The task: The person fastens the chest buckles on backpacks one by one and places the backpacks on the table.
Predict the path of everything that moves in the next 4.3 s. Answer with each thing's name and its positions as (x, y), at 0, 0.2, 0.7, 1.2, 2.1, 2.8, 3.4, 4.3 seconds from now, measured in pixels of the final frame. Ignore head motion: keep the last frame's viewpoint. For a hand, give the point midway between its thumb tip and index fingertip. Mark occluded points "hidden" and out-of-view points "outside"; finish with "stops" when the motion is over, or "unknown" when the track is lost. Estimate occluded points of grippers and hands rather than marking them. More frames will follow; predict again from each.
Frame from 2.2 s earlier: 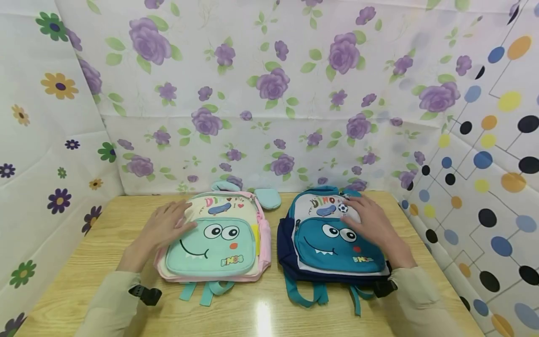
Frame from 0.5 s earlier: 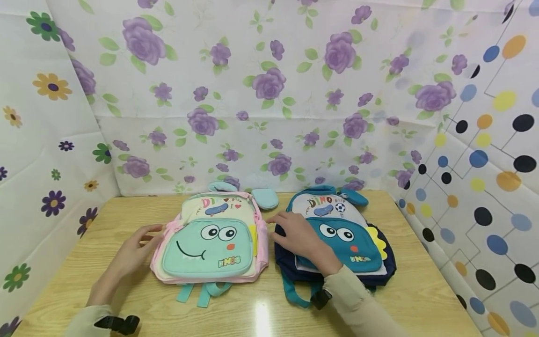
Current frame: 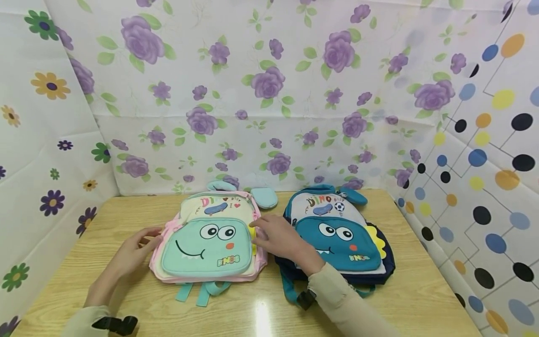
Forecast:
pink and mint dinosaur backpack: (211, 236) (211, 236) (211, 236) (210, 236) (204, 233) (200, 229) (196, 227) (194, 224)
left hand: (163, 230) (163, 231) (164, 233) (166, 233) (160, 221) (157, 209) (161, 201) (167, 190)
right hand: (249, 231) (244, 234) (237, 240) (236, 243) (230, 248) (224, 248) (220, 249) (215, 250)

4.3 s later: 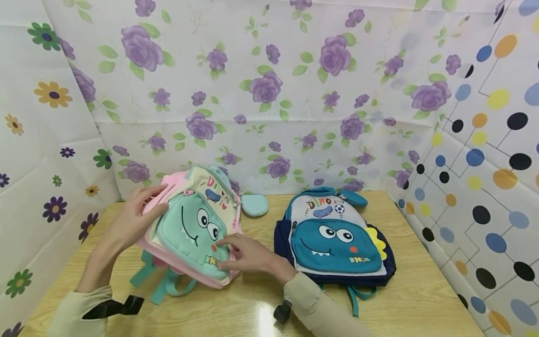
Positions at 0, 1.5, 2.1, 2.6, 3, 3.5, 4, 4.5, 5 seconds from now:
pink and mint dinosaur backpack: (194, 227) (191, 223) (190, 223) (195, 222) (199, 222) (204, 223) (210, 224) (221, 224) (231, 224)
left hand: (167, 194) (182, 183) (190, 181) (198, 182) (205, 183) (214, 183) (224, 182) (241, 185) (253, 191)
right hand: (215, 253) (205, 254) (200, 254) (209, 248) (214, 234) (222, 218) (231, 201) (242, 194) (254, 191)

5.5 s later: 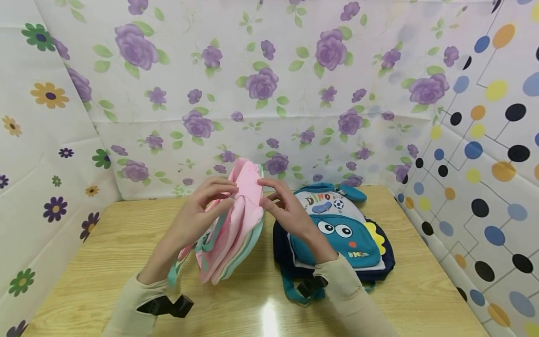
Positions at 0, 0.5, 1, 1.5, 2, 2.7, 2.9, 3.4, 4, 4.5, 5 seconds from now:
pink and mint dinosaur backpack: (233, 221) (238, 221) (241, 223) (235, 228) (226, 232) (212, 238) (209, 239) stops
left hand: (233, 196) (197, 204) (192, 224) (190, 228) (183, 230) (172, 231) (171, 231) (169, 231) (166, 227) (172, 225) (178, 229)
right hand: (257, 189) (266, 189) (273, 192) (270, 200) (263, 211) (253, 229) (251, 232) (249, 238) (250, 229) (230, 231) (213, 233)

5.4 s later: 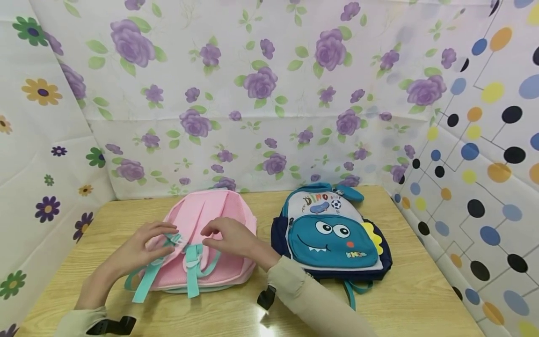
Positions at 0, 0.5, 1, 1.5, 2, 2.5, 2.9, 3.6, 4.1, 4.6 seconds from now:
left hand: (175, 238) (178, 240) (175, 239) (169, 235) (168, 237) (168, 238) (170, 238) (177, 236) (183, 235) (187, 239)
right hand: (201, 236) (200, 238) (195, 239) (185, 244) (186, 249) (193, 250) (195, 246) (198, 235) stops

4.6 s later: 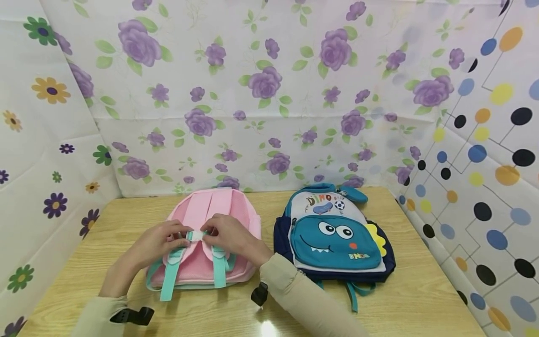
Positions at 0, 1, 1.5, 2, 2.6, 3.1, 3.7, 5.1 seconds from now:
left hand: (191, 237) (210, 232) (227, 230) (242, 226) (260, 225) (279, 229) (289, 236) (299, 246)
right hand: (202, 233) (229, 226) (250, 221) (274, 217) (308, 217) (334, 217) (361, 221) (369, 224)

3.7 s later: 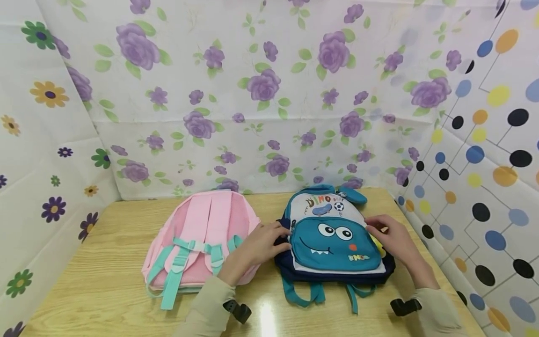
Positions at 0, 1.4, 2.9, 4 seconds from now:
blue and teal dinosaur backpack: (332, 236) (337, 237) (352, 230) (363, 220)
left hand: (289, 237) (298, 247) (313, 249) (331, 248)
right hand: (360, 222) (369, 225) (384, 201) (382, 190)

